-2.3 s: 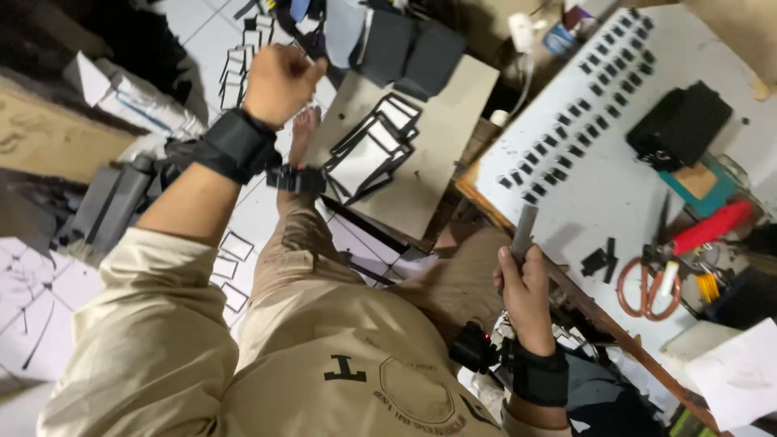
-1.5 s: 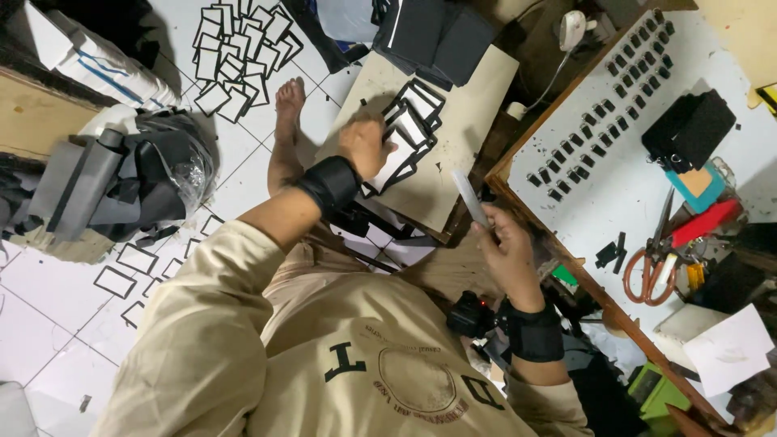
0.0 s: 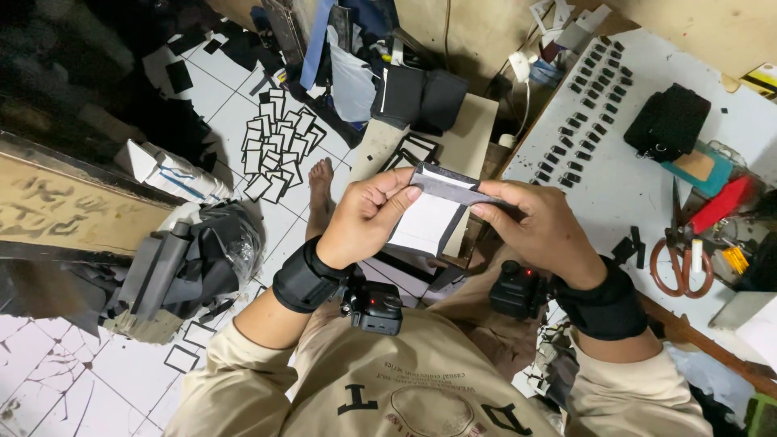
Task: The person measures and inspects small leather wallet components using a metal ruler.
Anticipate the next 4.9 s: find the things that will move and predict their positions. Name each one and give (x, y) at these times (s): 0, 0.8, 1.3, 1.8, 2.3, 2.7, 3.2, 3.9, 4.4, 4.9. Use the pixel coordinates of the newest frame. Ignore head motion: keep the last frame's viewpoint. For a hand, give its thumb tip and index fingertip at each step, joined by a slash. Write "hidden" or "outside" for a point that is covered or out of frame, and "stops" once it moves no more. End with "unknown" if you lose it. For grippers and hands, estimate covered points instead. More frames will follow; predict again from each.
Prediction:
metal ruler: (464, 194) (461, 196) (466, 197) (466, 199) (466, 201) (461, 202) (435, 209) (419, 203) (427, 184) (430, 179)
black leather wallet panel with white lining: (431, 215) (431, 212) (437, 213) (435, 215) (433, 215) (431, 217) (403, 218) (388, 209) (390, 195) (394, 200)
small black tab with metal ring: hidden hidden hidden hidden hidden hidden hidden hidden (599, 42) (413, 157)
left hand: (417, 194)/(433, 174) (418, 192)/(431, 180) (419, 191)/(432, 182) (419, 193)/(430, 183) (422, 199)/(432, 187) (422, 197)/(431, 188) (393, 201)/(391, 203) (379, 200)/(380, 198) (381, 181)/(387, 176) (384, 182)/(390, 170)
right hand: (476, 210)/(480, 189) (474, 209)/(477, 191) (477, 211)/(477, 194) (478, 213)/(475, 204) (474, 213)/(467, 208) (476, 211)/(469, 205) (612, 88)/(613, 83) (594, 88)/(581, 78) (602, 44)/(603, 35) (428, 151)/(422, 147)

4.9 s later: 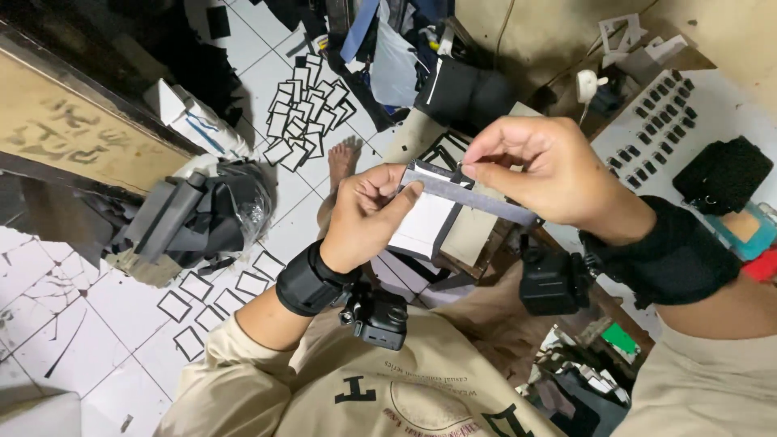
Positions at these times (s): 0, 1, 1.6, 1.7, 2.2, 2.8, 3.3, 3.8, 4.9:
small black tab with metal ring: (458, 174) (444, 173) (445, 174) (445, 174) (441, 167) (448, 168) (448, 169) (454, 175) (451, 176)
right hand: (475, 171)/(470, 165) (453, 171)/(453, 163) (454, 170)/(454, 162) (455, 169)/(455, 162) (471, 179)/(472, 149) (477, 203)/(469, 166) (479, 202)/(471, 169) (468, 171)/(465, 162) (458, 169)/(456, 169)

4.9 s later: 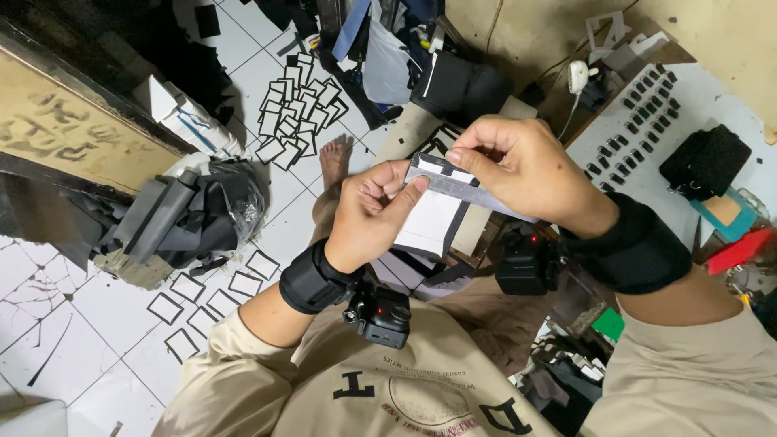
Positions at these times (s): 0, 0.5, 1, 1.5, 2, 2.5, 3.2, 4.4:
metal ruler: (469, 194) (462, 184) (465, 181) (464, 180) (457, 177) (460, 176) (459, 180) (448, 179)
small black tab with metal ring: (448, 166) (440, 158) (442, 157) (441, 155) (440, 154) (440, 154) (439, 156) (434, 159)
right hand: (455, 159)/(452, 159) (484, 192)/(478, 175) (489, 187)/(479, 176) (489, 185)/(478, 173) (487, 186)/(476, 175) (488, 184)/(477, 174) (443, 150)/(440, 146) (438, 152)/(441, 155)

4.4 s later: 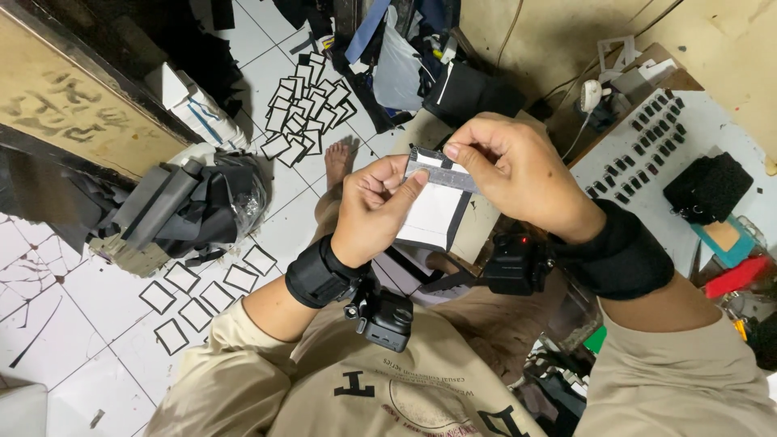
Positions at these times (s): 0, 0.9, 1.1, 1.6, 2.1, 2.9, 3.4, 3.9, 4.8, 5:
metal ruler: (459, 181) (456, 179) (456, 179) (457, 179) (462, 178) (510, 182) (542, 185) (515, 201) (500, 201) (504, 198)
black leather wallet panel with white lining: (433, 203) (431, 201) (431, 201) (430, 200) (429, 198) (442, 182) (461, 195) (449, 212) (445, 222) (448, 221)
small black tab with metal ring: (447, 160) (443, 160) (443, 160) (441, 159) (440, 153) (464, 128) (482, 146) hidden hidden hidden
left hand: (423, 175)/(433, 168) (421, 175)/(430, 164) (420, 174)/(429, 167) (418, 175)/(427, 165) (415, 172)/(424, 165) (424, 171)/(438, 151) (448, 181)/(449, 145) (457, 184)/(462, 168) (452, 188)/(458, 172) (454, 187)/(459, 175)
right hand: (452, 153)/(454, 157) (447, 154)/(447, 154) (446, 153)/(447, 153) (448, 151)/(448, 151) (460, 145)/(455, 145) (443, 195)/(453, 162) (484, 188)/(475, 178) (472, 199)/(463, 189) (465, 208)/(455, 197) (468, 207)/(457, 196)

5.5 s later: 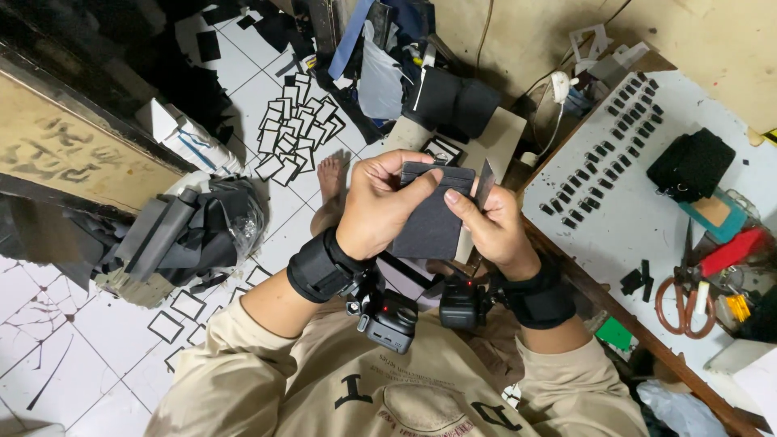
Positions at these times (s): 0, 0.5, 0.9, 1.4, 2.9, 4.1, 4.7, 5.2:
metal ruler: (484, 185) (486, 185) (475, 189) (487, 187) (475, 204) (547, 203) (543, 227) (535, 226)
black leather wallet panel with white lining: (432, 212) (436, 211) (431, 213) (436, 213) (441, 231) (495, 221) (503, 242) (494, 242)
small black tab with metal ring: hidden hidden hidden hidden (445, 184) (507, 175) (508, 195) (500, 196)
left hand: (438, 178)/(440, 165) (437, 183)/(443, 163) (439, 181)/(441, 173) (439, 184)/(446, 171) (443, 195)/(444, 189) (463, 235)/(461, 229) (500, 209)/(502, 200) (492, 208)/(496, 201)
right hand: (451, 197)/(437, 187) (455, 195)/(443, 193) (450, 200)/(439, 192) (454, 198)/(442, 195) (456, 217)/(445, 208) (513, 209)/(504, 208) (517, 227)/(511, 231) (512, 224)/(507, 227)

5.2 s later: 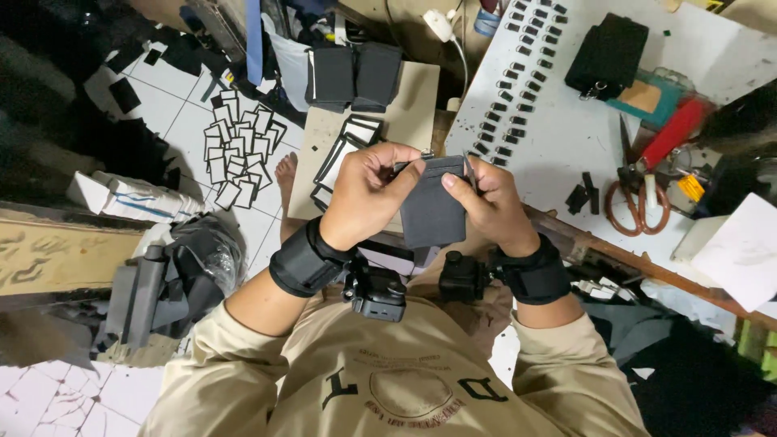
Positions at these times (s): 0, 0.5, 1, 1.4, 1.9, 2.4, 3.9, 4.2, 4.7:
metal ruler: (471, 174) (547, 143) (633, 141) (679, 192) (665, 205) (652, 203) (490, 184) (460, 180) (470, 185)
black leather wallet panel with white lining: (432, 203) (501, 170) (581, 145) (644, 54) outside (646, 28) (621, 63) stops
small black tab with metal ring: (427, 155) (501, 125) (577, 106) (634, 19) (611, 53) (594, 79) hidden hidden hidden
left hand: (422, 171)/(424, 162) (465, 181)/(463, 178) (532, 163)/(527, 165) (589, 72)/(582, 73) outside (608, 12)/(620, 10) (213, 181)/(212, 194) (324, 181)/(320, 174) (381, 160)/(371, 142)
right hand: (448, 179)/(446, 183) (513, 154)/(514, 173) (599, 154)/(594, 156) (640, 190)/(628, 188) (632, 204)/(624, 202) (624, 202)/(613, 203) (487, 197)/(489, 188) (466, 201)/(466, 187) (480, 204)/(482, 187)

